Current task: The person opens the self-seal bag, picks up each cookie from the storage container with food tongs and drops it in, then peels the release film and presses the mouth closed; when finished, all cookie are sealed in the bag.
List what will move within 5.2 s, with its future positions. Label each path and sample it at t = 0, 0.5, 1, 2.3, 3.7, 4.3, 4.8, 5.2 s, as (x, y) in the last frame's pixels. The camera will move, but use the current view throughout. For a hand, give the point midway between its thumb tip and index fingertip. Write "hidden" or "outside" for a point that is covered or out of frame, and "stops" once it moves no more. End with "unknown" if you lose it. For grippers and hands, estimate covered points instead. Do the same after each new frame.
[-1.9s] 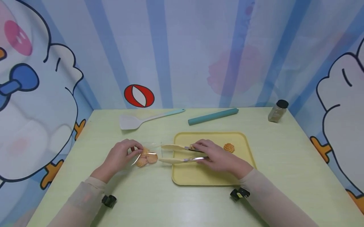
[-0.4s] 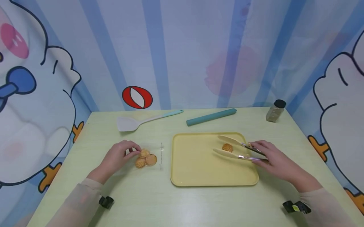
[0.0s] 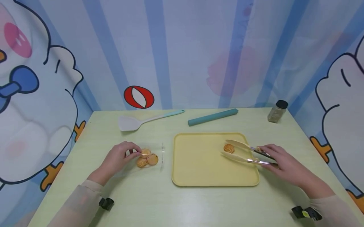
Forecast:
yellow food tongs: (255, 156) (256, 157) (247, 155) (191, 152) (177, 156) (183, 154) (215, 153) (242, 151)
round golden cookie: (229, 149) (228, 149) (218, 148) (165, 153) (152, 156) (153, 158) stops
right hand: (252, 152) (255, 154) (247, 152) (196, 149) (182, 151) (188, 150) (217, 150) (242, 148)

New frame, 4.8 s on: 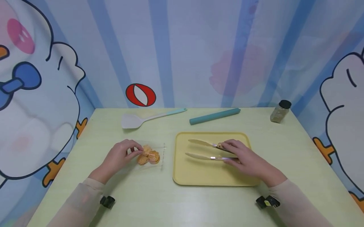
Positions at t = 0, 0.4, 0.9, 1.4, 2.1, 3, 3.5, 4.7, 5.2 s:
yellow food tongs: (216, 152) (244, 151) (271, 150) (281, 152) (283, 154) (287, 154) stops
left hand: (145, 149) (146, 150) (146, 150) (146, 150) (145, 150) (146, 151) (146, 151) (157, 142) (159, 143)
right hand: (218, 150) (244, 148) (270, 149) (279, 151) (280, 153) (282, 150) (250, 143) (171, 144) (165, 145)

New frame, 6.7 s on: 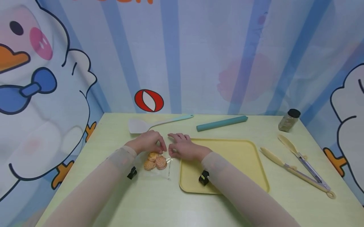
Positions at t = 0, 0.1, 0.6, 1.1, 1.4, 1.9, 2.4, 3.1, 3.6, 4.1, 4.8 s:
thin release film strip: (169, 166) (170, 166) (170, 166) (172, 164) (172, 164) (174, 167) (182, 174) (183, 208) (201, 208) (203, 208) (206, 210)
right hand: (172, 152) (172, 152) (173, 152) (176, 152) (178, 154) (184, 162) (192, 173) (196, 193) (215, 197) (220, 196) (221, 205)

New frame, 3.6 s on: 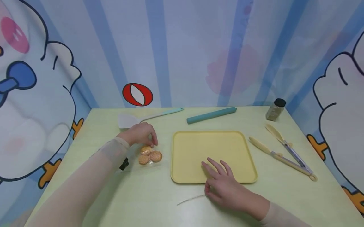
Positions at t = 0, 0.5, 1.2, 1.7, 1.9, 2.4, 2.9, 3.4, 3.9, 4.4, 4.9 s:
round golden cookie: (156, 156) (156, 156) (156, 156) (156, 156) (156, 156) (157, 155) (154, 149) (149, 148) (146, 148) stops
clear self-seal bag with cookies: (147, 157) (147, 157) (147, 157) (147, 157) (147, 157) (146, 157) (140, 160) (139, 165) (141, 165) stops
left hand: (157, 143) (157, 144) (157, 143) (158, 141) (159, 139) (157, 137) (144, 137) (133, 142) (132, 146) (131, 147) (130, 145)
right hand: (206, 187) (210, 186) (211, 194) (203, 169) (200, 160) (192, 151) (179, 147) (167, 147) (162, 147) (160, 146) (161, 144)

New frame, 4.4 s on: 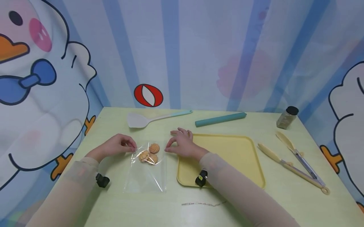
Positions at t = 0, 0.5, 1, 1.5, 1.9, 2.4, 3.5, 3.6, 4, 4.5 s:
round golden cookie: (154, 148) (153, 147) (155, 134) hidden hidden hidden hidden hidden hidden hidden
clear self-seal bag with cookies: (147, 164) (149, 162) (151, 147) (154, 141) (155, 143) (155, 143) (155, 144) (155, 144) (156, 146) (153, 163)
left hand: (139, 147) (138, 144) (137, 134) (135, 129) (138, 129) (139, 130) (140, 129) (140, 129) (144, 133) (140, 148)
right hand: (168, 147) (169, 145) (172, 135) (175, 130) (173, 129) (172, 128) (170, 130) (169, 131) (167, 136) (169, 148)

